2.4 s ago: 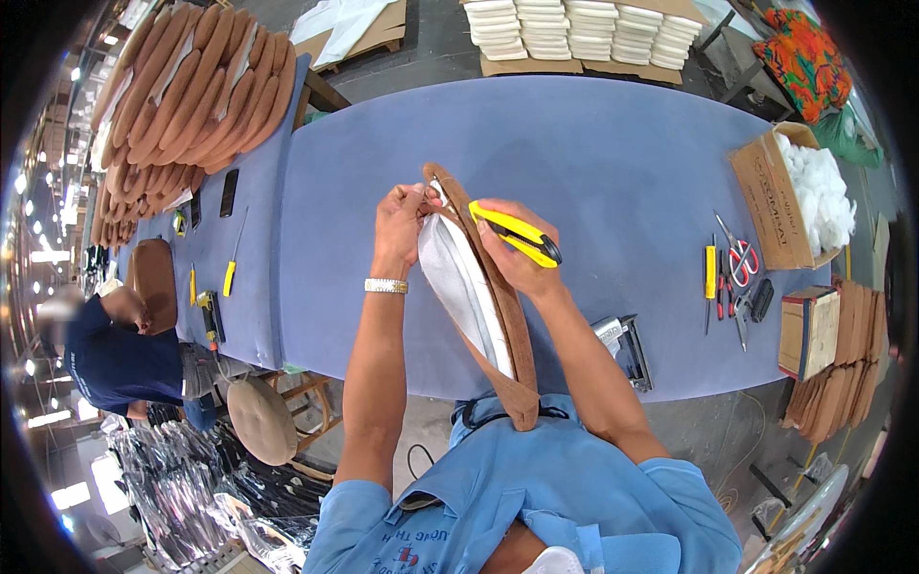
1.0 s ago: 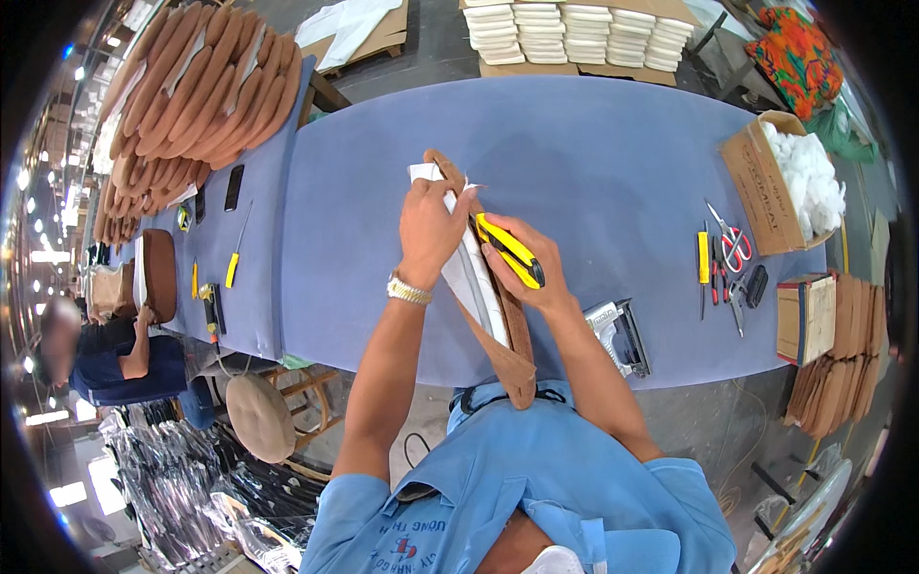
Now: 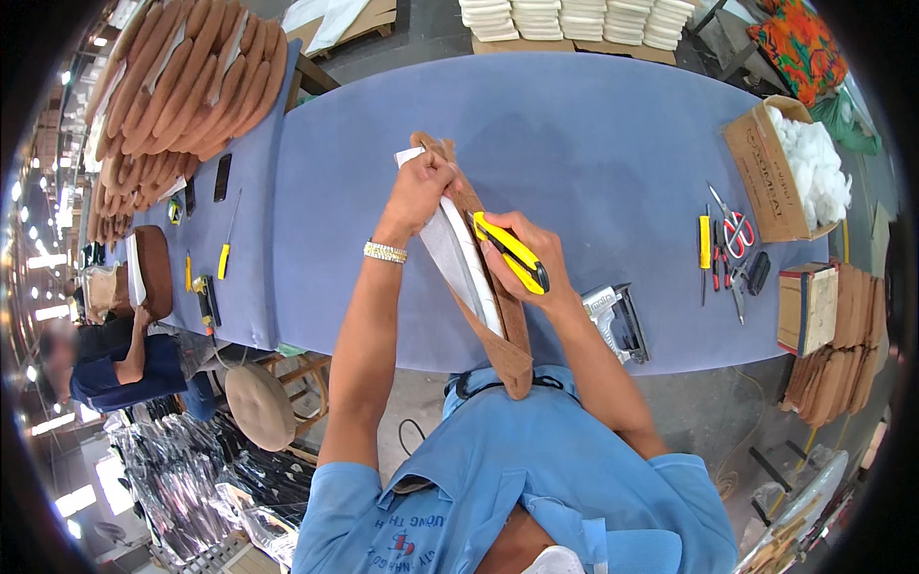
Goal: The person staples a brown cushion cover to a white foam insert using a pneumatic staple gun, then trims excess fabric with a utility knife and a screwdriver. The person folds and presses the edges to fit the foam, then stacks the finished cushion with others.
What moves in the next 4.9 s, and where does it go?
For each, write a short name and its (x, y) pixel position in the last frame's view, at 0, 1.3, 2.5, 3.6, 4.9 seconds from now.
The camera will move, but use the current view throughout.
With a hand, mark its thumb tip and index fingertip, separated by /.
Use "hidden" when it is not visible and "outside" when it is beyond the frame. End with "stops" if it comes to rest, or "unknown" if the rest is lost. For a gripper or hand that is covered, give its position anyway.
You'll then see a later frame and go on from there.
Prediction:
brown fabric-covered cushion: (477, 270) (468, 262) (475, 259) (481, 243) (440, 278)
yellow utility knife: (510, 253) (552, 376) (558, 403) (565, 415) (661, 258)
strip of brown scrap fabric: hidden (511, 285) (521, 283) (510, 273) (439, 380)
left hand: (455, 167)/(452, 175) (495, 361)/(490, 360) (520, 299)/(509, 302) (514, 272)/(506, 280) (449, 386)/(447, 386)
right hand: (487, 243)/(489, 221) (529, 367)/(533, 342) (536, 390)/(543, 368) (550, 405)/(553, 381) (450, 380)/(443, 366)

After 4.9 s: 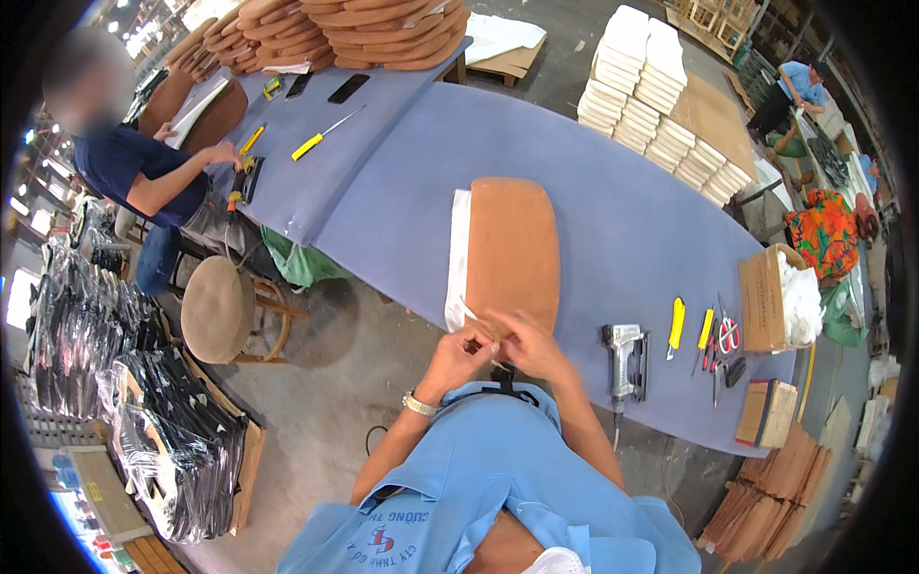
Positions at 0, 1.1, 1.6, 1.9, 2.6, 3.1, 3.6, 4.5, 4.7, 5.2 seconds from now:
brown fabric-covered cushion: (508, 255) (508, 255) (508, 255) (508, 255) (503, 270) (515, 256) (511, 282) (517, 293) (517, 290) (555, 252)
strip of brown scrap fabric: (484, 336) (411, 450) (428, 323) hidden hidden hidden hidden hidden hidden hidden
left hand: (491, 345)/(487, 346) (365, 468)/(360, 455) (351, 468)/(344, 455) (380, 443)/(376, 430) (484, 318)/(466, 296) (500, 268)/(472, 270) (410, 313)/(429, 310) (406, 314)/(420, 319) (420, 286)/(429, 298) (495, 315)/(476, 274)
right hand: (497, 338)/(495, 324) (411, 448)/(416, 448) (424, 347)/(438, 326) (475, 408)/(476, 404) (616, 332)/(618, 328) (547, 294)/(552, 283) (539, 345)/(525, 311) (708, 362)/(649, 348) (697, 365)/(645, 373) (678, 247)/(651, 242)

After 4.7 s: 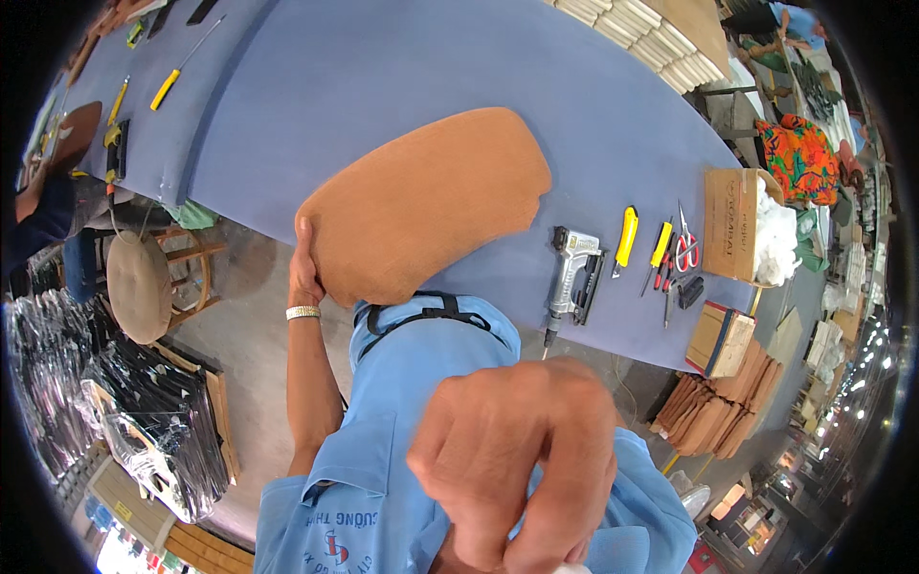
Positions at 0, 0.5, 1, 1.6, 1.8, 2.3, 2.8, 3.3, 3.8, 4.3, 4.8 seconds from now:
brown fabric-covered cushion: (424, 201) (456, 172) (453, 201) (481, 218) (480, 214) (427, 174) (418, 156) (384, 165) (407, 178) (431, 190) (428, 206)
left hand: (303, 221)/(322, 224) (381, 268)/(351, 213) (392, 302)/(371, 250) (532, 184)/(532, 155) (524, 151)/(527, 139) (318, 230)/(344, 226) (325, 224)/(327, 218) (260, 216)/(288, 212) (284, 241)/(310, 228) (277, 219)/(291, 204) (289, 230)/(271, 210)
right hand: (601, 553)/(508, 571) (654, 247)/(604, 221) (552, 105)/(556, 92) (568, 146)/(596, 130) (547, 154)/(584, 138) (458, 148)/(476, 112) (515, 94)/(527, 84) (473, 114)/(476, 79) (301, 219)/(306, 213) (310, 198)/(320, 188) (579, 197)/(590, 172)

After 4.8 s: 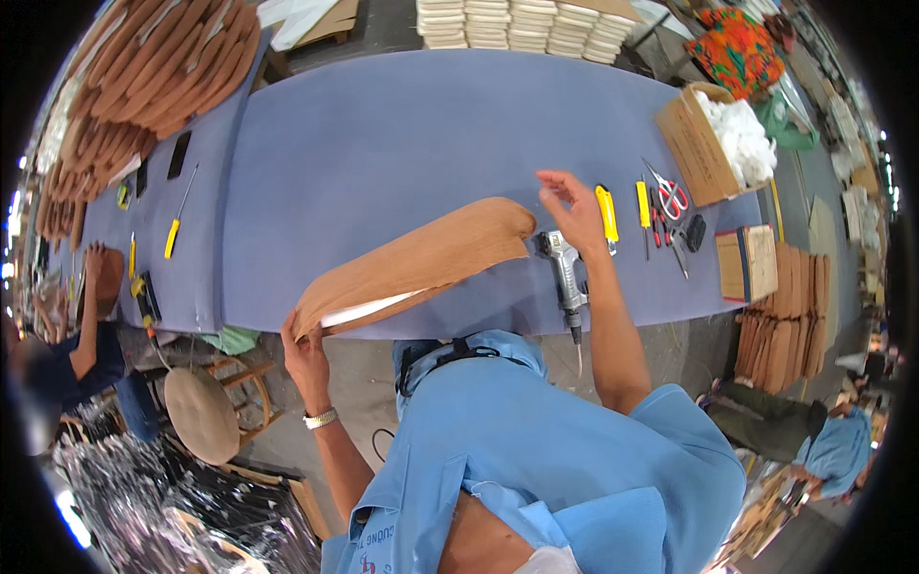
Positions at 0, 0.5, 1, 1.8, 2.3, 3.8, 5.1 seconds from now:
brown fabric-covered cushion: (419, 264) (406, 251) (419, 253) (418, 242) (408, 241) (413, 257) (421, 256)
yellow and blue screwdriver: (643, 208) (643, 208) (643, 208) (643, 208) (643, 208) (643, 208) (594, 173)
left hand: (313, 322)/(293, 312) (331, 289)/(308, 261) (485, 200)/(489, 180) (468, 201)/(475, 179) (477, 179)/(481, 169) (474, 187)/(474, 177) (476, 192)/(476, 181)
right hand: (530, 199)/(530, 174) (479, 212)/(475, 200) (489, 194)/(484, 187) (513, 147)/(475, 147) (503, 149)/(480, 149) (514, 193)/(513, 183) (607, 174)/(602, 159)

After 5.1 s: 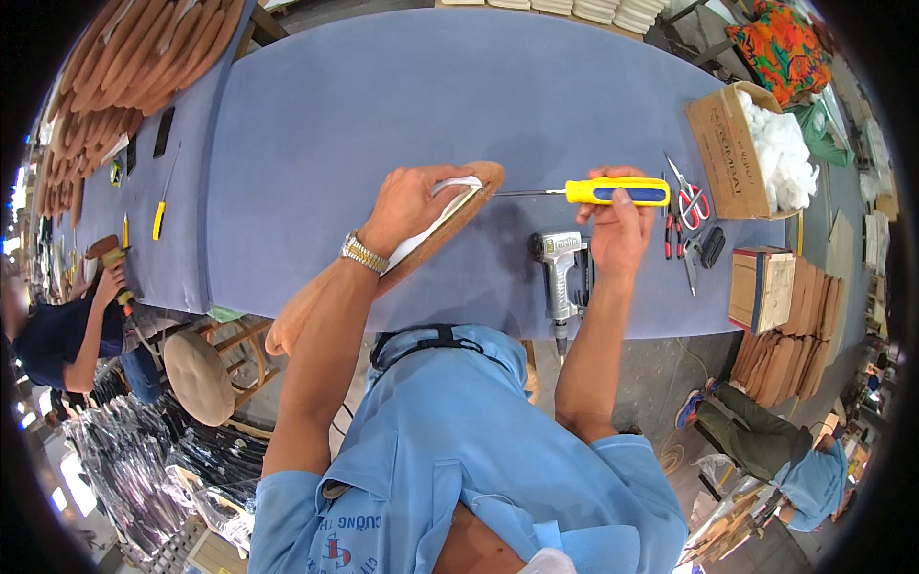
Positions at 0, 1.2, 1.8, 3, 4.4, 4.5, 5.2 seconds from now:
yellow and blue screwdriver: (603, 191) (578, 180) (566, 166) (564, 150) (561, 154) (564, 154) (560, 144)
right hand: (619, 191)/(616, 171) (604, 180)/(589, 163) (599, 164)/(579, 147) (584, 136)/(573, 132) (562, 141)/(562, 141) (569, 141)/(561, 141) (554, 123)/(549, 139)

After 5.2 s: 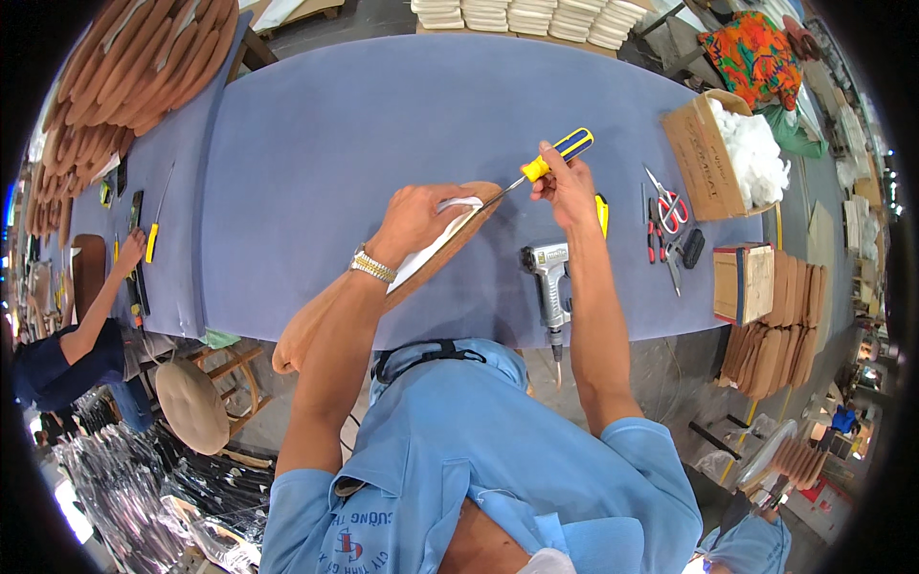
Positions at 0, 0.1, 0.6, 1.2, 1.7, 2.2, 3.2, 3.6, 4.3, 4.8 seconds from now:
yellow and blue screwdriver: (550, 161) (549, 160) (512, 192) (558, 167) (557, 184) (552, 171) (555, 174) (553, 171) (550, 168) (543, 185)
right hand: (542, 142)/(537, 157) (543, 141)/(537, 159) (510, 172)/(501, 189) (555, 153)/(544, 159) (544, 180)/(546, 170) (549, 151)/(542, 169) (546, 158)/(542, 164) (541, 151)/(542, 173) (540, 154)/(539, 166) (536, 165)/(534, 182)

